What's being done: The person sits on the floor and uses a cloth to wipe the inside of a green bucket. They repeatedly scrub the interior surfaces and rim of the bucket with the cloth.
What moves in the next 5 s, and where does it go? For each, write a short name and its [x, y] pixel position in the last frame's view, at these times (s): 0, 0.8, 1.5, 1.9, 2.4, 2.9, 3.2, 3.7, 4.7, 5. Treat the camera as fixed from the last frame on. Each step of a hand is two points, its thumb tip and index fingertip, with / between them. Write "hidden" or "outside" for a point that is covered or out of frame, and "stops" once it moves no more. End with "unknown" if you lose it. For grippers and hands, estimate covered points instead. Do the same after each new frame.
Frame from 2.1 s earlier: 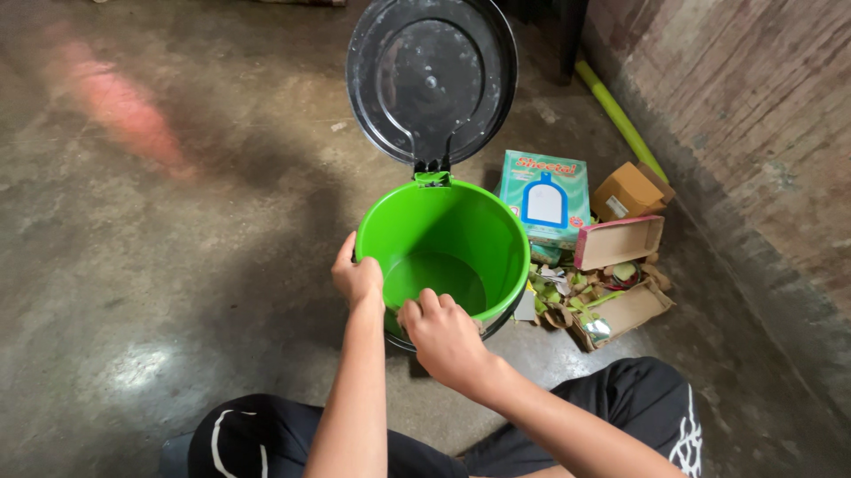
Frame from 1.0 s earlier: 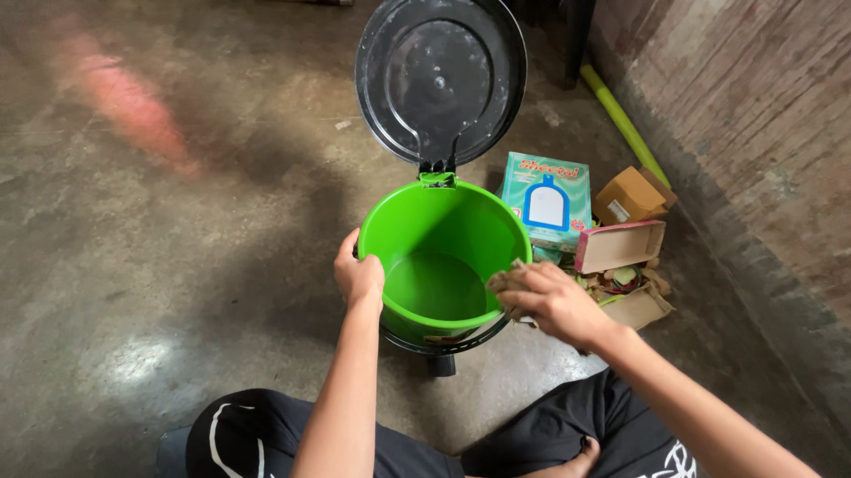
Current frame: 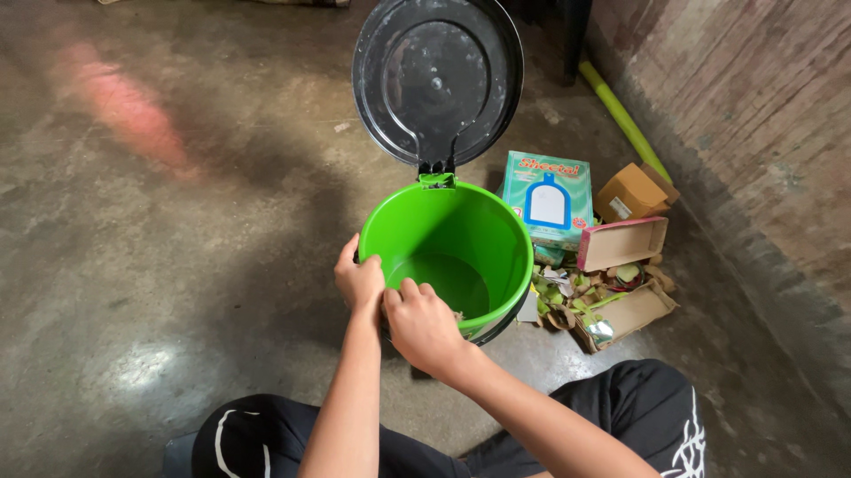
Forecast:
green pedal bucket with black hinged lid: [445, 258] [449, 260] [439, 241] [446, 245] [446, 269] [459, 279] [460, 278] [458, 283] [448, 282] [451, 279]
beige cleaning cloth: [456, 319] [458, 328] [414, 321] [424, 334] [431, 359] [408, 325] [390, 321] [466, 286] [400, 325] [441, 304]
left hand: [371, 252]/[357, 234] [378, 254]/[365, 239] [369, 238]/[357, 227] [382, 222]/[365, 207] [406, 154]/[386, 177] [440, 158]/[410, 184] [465, 175]/[421, 181] [459, 189]/[427, 179] [446, 190]/[414, 182] [430, 190]/[399, 188]
right hand: [397, 318]/[397, 305] [475, 348]/[451, 318] [424, 335]/[411, 305] [434, 350]/[419, 323] [439, 379]/[424, 349] [403, 323]/[398, 311] [383, 311]/[378, 317] [458, 308]/[457, 308] [395, 329]/[391, 333] [430, 301]/[432, 290]

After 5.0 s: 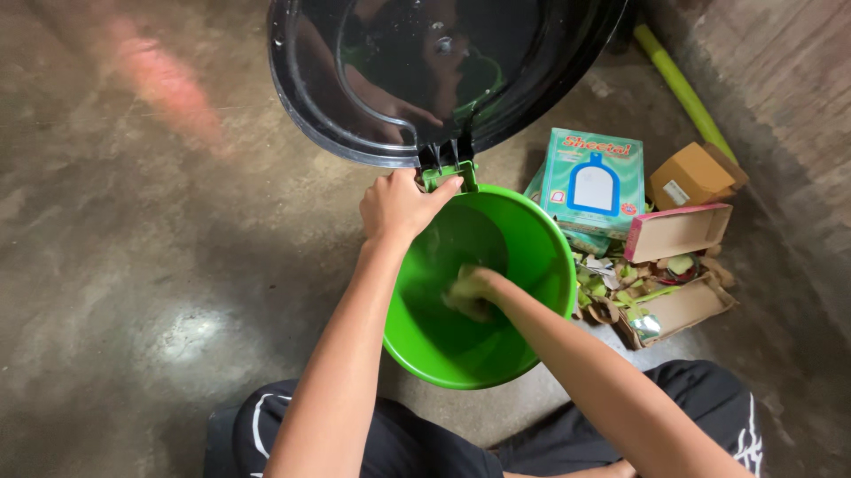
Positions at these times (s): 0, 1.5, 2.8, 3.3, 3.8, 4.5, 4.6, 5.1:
green pedal bucket with black hinged lid: [477, 281] [501, 303] [491, 295] stops
beige cleaning cloth: [467, 299] [443, 309] [494, 271] [473, 328] [442, 323] [444, 242] [442, 244] [425, 357]
left hand: [457, 184]/[423, 180] [517, 214]/[476, 198] [496, 196]/[460, 184] [500, 194]/[465, 184] [495, 191]/[458, 181] [484, 188]/[455, 181] [484, 192]/[456, 184] [487, 196]/[459, 178]
right hand: [455, 295]/[457, 283] [446, 323]/[431, 311] [475, 277]/[487, 263] [459, 321]/[461, 322] [440, 308]/[427, 319] [488, 212]/[453, 194] [487, 206]/[451, 187] [406, 310]/[403, 293]

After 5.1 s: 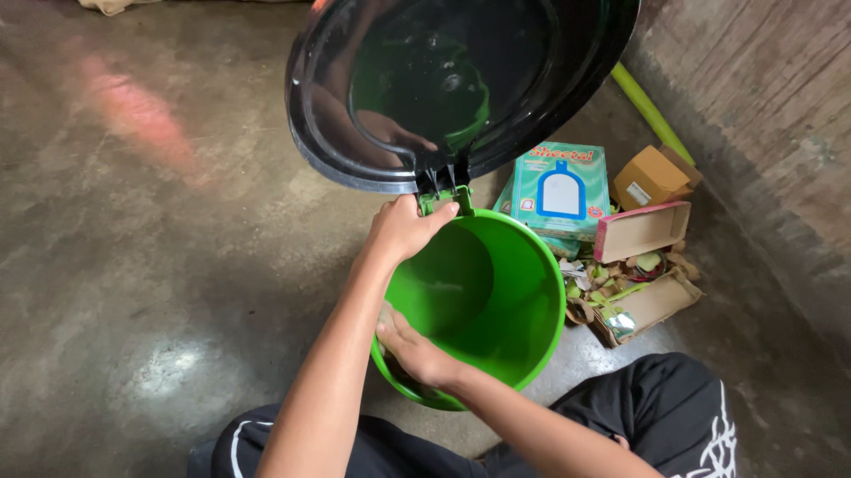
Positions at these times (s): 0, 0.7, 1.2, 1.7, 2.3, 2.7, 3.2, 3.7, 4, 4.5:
green pedal bucket with black hinged lid: [465, 304] [464, 304] [466, 298] [468, 297] [465, 294] [469, 292] [480, 294] [488, 309] [492, 315] [498, 318]
beige cleaning cloth: [402, 369] [393, 345] [391, 347] [449, 355] [379, 349] [410, 347] [502, 347] [525, 329] [487, 386] [441, 260]
left hand: [450, 209]/[424, 193] [452, 207]/[429, 203] [450, 207]/[423, 202] [452, 206]/[426, 196] [441, 203]/[421, 197] [448, 200]/[424, 192] [453, 203]/[422, 203] [449, 216]/[425, 216] [442, 223]/[421, 227] [440, 226]/[428, 234]
right hand: [380, 324]/[378, 308] [391, 284]/[372, 289] [379, 307]/[377, 285] [440, 366]/[450, 348] [384, 301]/[380, 312] [407, 348]/[421, 355] [504, 366]/[508, 344] [524, 348]/[523, 328] [459, 380]/[471, 374] [472, 228]/[445, 227]

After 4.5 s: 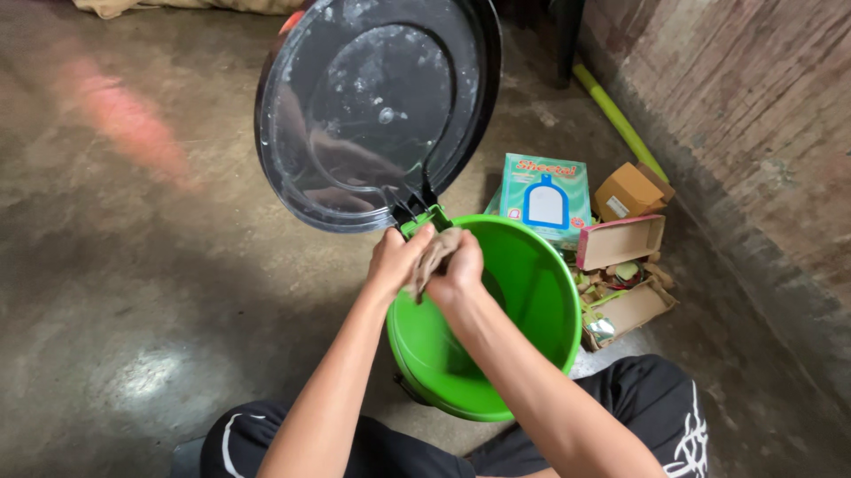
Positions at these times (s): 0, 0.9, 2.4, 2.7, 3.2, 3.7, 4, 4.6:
green pedal bucket with black hinged lid: [484, 315] [465, 299] stops
beige cleaning cloth: [432, 260] [401, 322] [409, 328] [474, 350] [477, 216] [510, 260] [476, 362] [446, 275]
left hand: [432, 228]/[421, 236] [411, 270]/[405, 250] [397, 251]/[389, 254] [392, 269]/[387, 252] stops
right hand: [461, 231]/[436, 229] [397, 285]/[391, 290] [395, 296]/[395, 309] [483, 361]/[484, 353] [481, 261]/[470, 260] [515, 313]/[501, 297] [470, 365]/[464, 361] [456, 295]/[439, 293]

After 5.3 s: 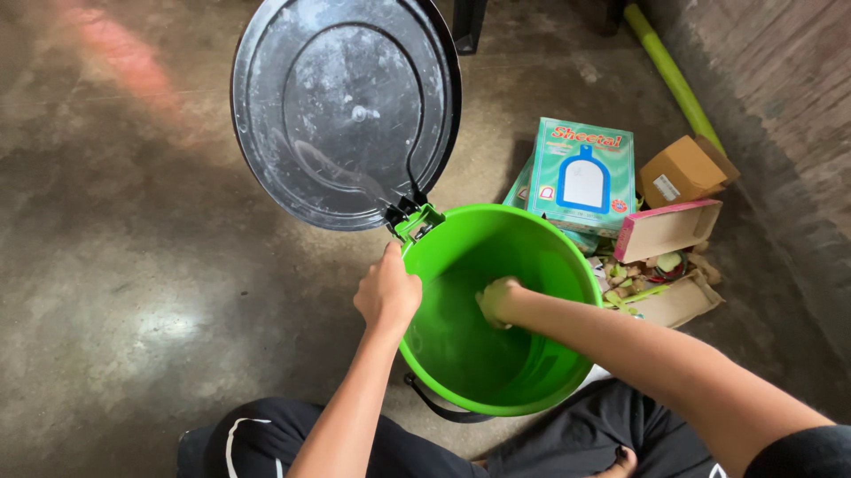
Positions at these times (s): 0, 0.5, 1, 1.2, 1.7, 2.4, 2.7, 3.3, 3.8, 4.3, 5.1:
beige cleaning cloth: [489, 305] [520, 365] [487, 319] [469, 302] [459, 302] [468, 290] [485, 328] [484, 318] [440, 300] [435, 332] [460, 303]
right hand: [509, 323]/[485, 297] [513, 366]/[512, 359] [453, 317]/[457, 301] [451, 310]/[461, 273] [463, 349]/[425, 323] [472, 315]/[453, 294] [491, 345]/[475, 323] [476, 312]/[465, 287] [457, 318]/[437, 299] [459, 348]/[421, 331] [470, 329]/[451, 288]

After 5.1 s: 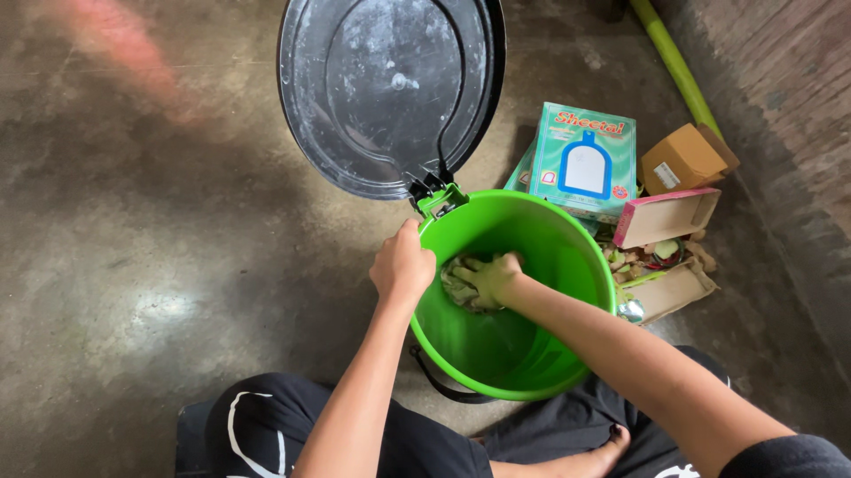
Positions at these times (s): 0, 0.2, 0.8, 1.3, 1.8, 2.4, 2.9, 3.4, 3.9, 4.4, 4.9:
green pedal bucket with black hinged lid: [511, 293] [511, 292] [511, 293] [511, 293] [512, 291] [512, 296] [515, 293] [504, 285] [496, 282] [523, 313] [525, 321]
beige cleaning cloth: [464, 283] [482, 284] [496, 353] [450, 316] [461, 348] [495, 357] [500, 326] [508, 312] [502, 279] [496, 325] [484, 343]
left hand: [419, 248]/[417, 230] [418, 248]/[418, 230] [422, 245]/[419, 230] [423, 245]/[421, 229] [422, 245]/[422, 230] [422, 245]/[423, 225] [427, 242]/[427, 232] [426, 236]/[419, 226] [409, 249]/[401, 234] [424, 279]/[416, 260] [428, 282]/[420, 262]
right hand: [474, 308]/[455, 268] [492, 314]/[474, 279] [479, 358]/[486, 353] [437, 307]/[447, 272] [469, 362]/[430, 345] [498, 370]/[477, 380] [521, 325]/[473, 320] [517, 300]/[497, 301] [515, 294]/[506, 281] [496, 335]/[493, 327] [472, 348]/[471, 342]

